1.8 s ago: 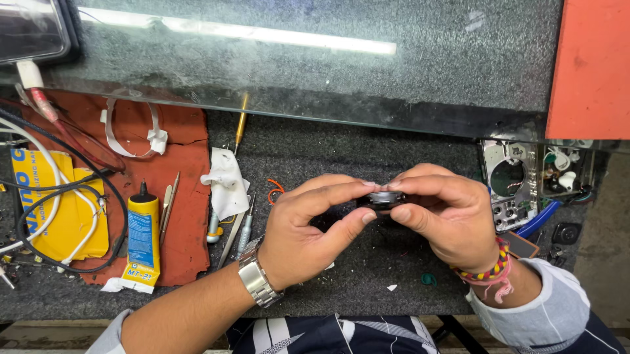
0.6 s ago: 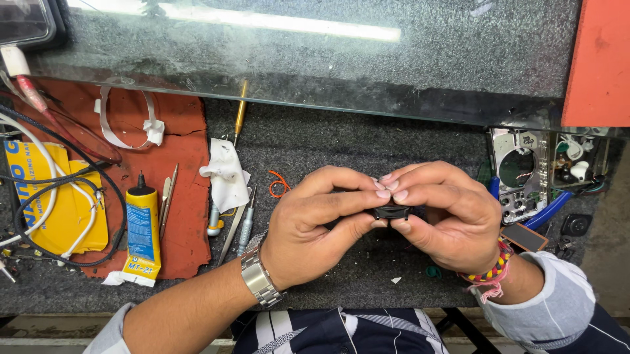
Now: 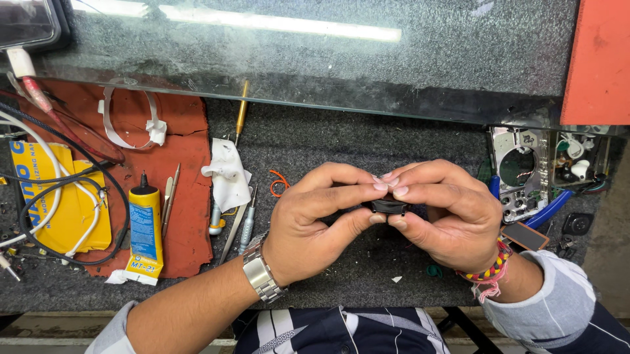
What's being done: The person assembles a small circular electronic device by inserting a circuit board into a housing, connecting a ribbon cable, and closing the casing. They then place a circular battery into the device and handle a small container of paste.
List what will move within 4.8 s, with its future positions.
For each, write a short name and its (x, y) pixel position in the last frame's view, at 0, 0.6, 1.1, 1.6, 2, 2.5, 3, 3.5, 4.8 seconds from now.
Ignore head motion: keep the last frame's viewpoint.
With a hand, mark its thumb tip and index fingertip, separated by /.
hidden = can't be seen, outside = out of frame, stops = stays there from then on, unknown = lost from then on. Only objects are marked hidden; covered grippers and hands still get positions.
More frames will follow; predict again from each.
round black smartwatch body: (389, 206) (401, 163) (401, 150) (403, 145) (399, 156) (396, 183) (399, 186) (394, 190) (348, 166)
left hand: (373, 217)/(382, 190) (396, 180)/(394, 160) (403, 168)/(401, 155) (403, 163)/(401, 151) (397, 174)/(397, 159) (377, 196)/(391, 166) (371, 204)/(388, 158) (379, 214)/(388, 152) (351, 161)/(365, 138)
right hand: (392, 218)/(398, 195) (415, 178)/(418, 150) (417, 161)/(421, 135) (417, 153)/(420, 129) (417, 168)/(419, 140) (408, 199)/(414, 170) (425, 184)/(421, 158) (418, 183)/(412, 157) (392, 233)/(396, 220)

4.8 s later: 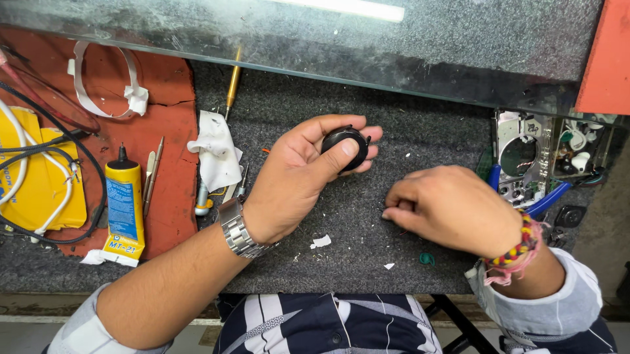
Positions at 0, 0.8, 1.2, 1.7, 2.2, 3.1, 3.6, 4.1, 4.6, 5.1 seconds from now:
round black smartwatch body: (345, 148) (355, 164) (358, 170) (346, 164) (350, 155) (378, 186) (387, 198) (380, 178) (377, 183) (376, 183)
left hand: (349, 143)/(365, 120) (361, 173)/(368, 143) (363, 179)/(376, 145) (344, 151)/(363, 136) (332, 133)/(369, 120) (361, 183)/(398, 153) (370, 188)/(407, 172) (372, 189)/(389, 151) (373, 201)/(373, 169) (373, 201)/(371, 169)
right hand: (385, 219)/(390, 207) (392, 214)/(396, 190) (488, 184)/(497, 155) (477, 193)/(490, 173) (388, 182)/(393, 170) (389, 211)/(395, 190) (395, 220)/(405, 196) (402, 195)/(418, 172) (380, 212)/(406, 193) (385, 214)/(403, 194)

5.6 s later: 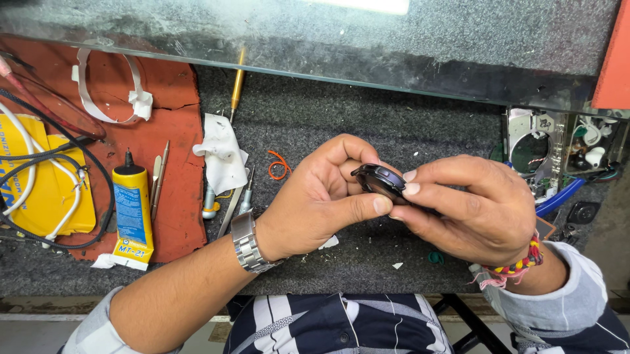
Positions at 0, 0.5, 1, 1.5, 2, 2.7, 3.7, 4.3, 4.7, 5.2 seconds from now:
round black smartwatch body: (382, 183) (390, 189) (396, 204) (395, 207) (395, 183) (381, 170) (387, 167) (388, 177) stops
left hand: (381, 203)/(378, 168) (387, 209)/(388, 176) (390, 220)/(398, 201) (390, 219)/(397, 204) (385, 208)/(397, 139) (379, 189)/(396, 128) (377, 170)/(387, 149) (327, 90)/(338, 66) unknown
right hand: (390, 210)/(414, 186) (405, 201)/(416, 180) (406, 210)/(416, 190) (405, 210)/(418, 193) (401, 198)/(422, 185) (372, 201)/(399, 170) (388, 177)/(396, 152) (386, 177)/(383, 153) (381, 177)/(378, 155) (380, 176)/(376, 156)

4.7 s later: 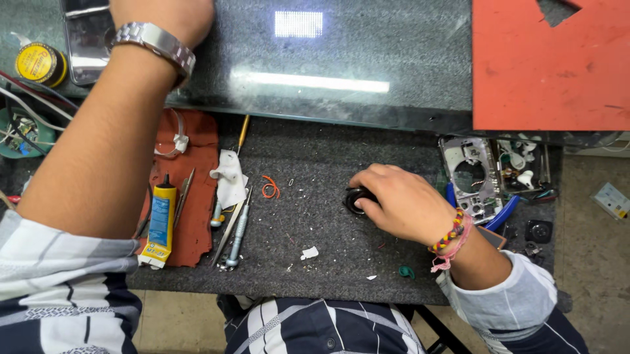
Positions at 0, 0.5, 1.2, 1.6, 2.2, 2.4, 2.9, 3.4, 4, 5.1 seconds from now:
flat silver phone battery: hidden outside (289, 120) (332, 184) (335, 204) (333, 204) (329, 176) (345, 166) (304, 81) (283, 73)
small yellow paste tin: (44, 68) (44, 68) (44, 68) (44, 68) (44, 68) (44, 68) (44, 68) (44, 68) (44, 68) (37, 42)
round metal tin lid with yellow label: (35, 62) (35, 62) (35, 62) (35, 62) (35, 62) (35, 62) (35, 62) (35, 62) (35, 62) (39, 33)
right hand: (359, 203)/(356, 187) (359, 204)/(355, 188) (362, 190)/(366, 180) (391, 165)/(379, 167) (382, 188)/(376, 193) (375, 192)/(373, 191) (375, 172)/(374, 171) (393, 168)/(391, 159) (402, 145)/(391, 145) (357, 186)/(355, 174)

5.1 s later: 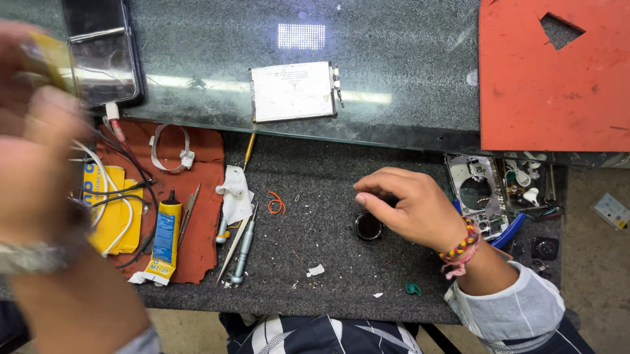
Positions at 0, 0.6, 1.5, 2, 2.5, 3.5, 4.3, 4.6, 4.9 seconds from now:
small yellow paste tin: (49, 65) (349, 197) (352, 195) (354, 194) (338, 189) (342, 199) (340, 201) (345, 198) (339, 190)
round metal tin lid with yellow label: (51, 57) (343, 196) (349, 189) (353, 186) (345, 187) (350, 197) (363, 184) (367, 180) (358, 182)
left hand: (129, 130)/(81, 61) (340, 221)/(356, 178) (341, 227)/(356, 176) (345, 213)/(345, 169) (336, 208)/(336, 159) (349, 220)/(345, 172) (338, 212)/(344, 171) (320, 199)/(346, 173) (318, 193)/(338, 165)
right hand: (363, 202)/(360, 189) (358, 212)/(348, 179) (348, 222)/(357, 185) (365, 204)/(361, 175) (354, 213)/(353, 184) (349, 221)/(354, 172) (361, 205)/(351, 167) (385, 184)/(376, 162) (366, 184)/(377, 165)

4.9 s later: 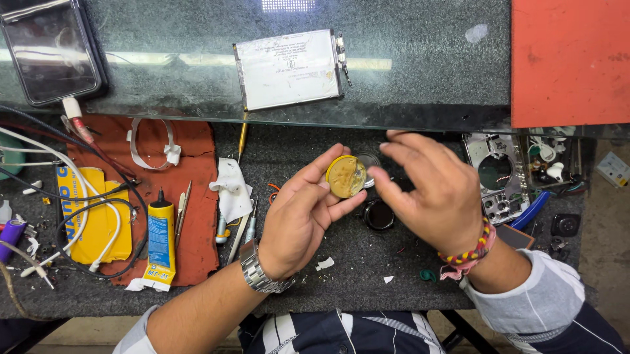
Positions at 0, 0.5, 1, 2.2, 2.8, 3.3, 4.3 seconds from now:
flat silver phone battery: (289, 70) (289, 70) (289, 70) (303, 91) stops
small yellow paste tin: (345, 176) (347, 176) (343, 185) (334, 184) (345, 173) (347, 168) (348, 167)
left hand: (323, 181)/(342, 148) (327, 179)/(341, 146) (327, 174)/(343, 152) (330, 161)/(343, 146) (321, 155)/(347, 145) (325, 160)/(344, 141) (329, 158)/(346, 141)
right hand: (376, 170)/(388, 149) (359, 189)/(373, 185) (388, 170)/(401, 161) (363, 98)/(378, 98) (366, 143)/(381, 138) (356, 180)/(365, 179) (357, 112)/(370, 109)

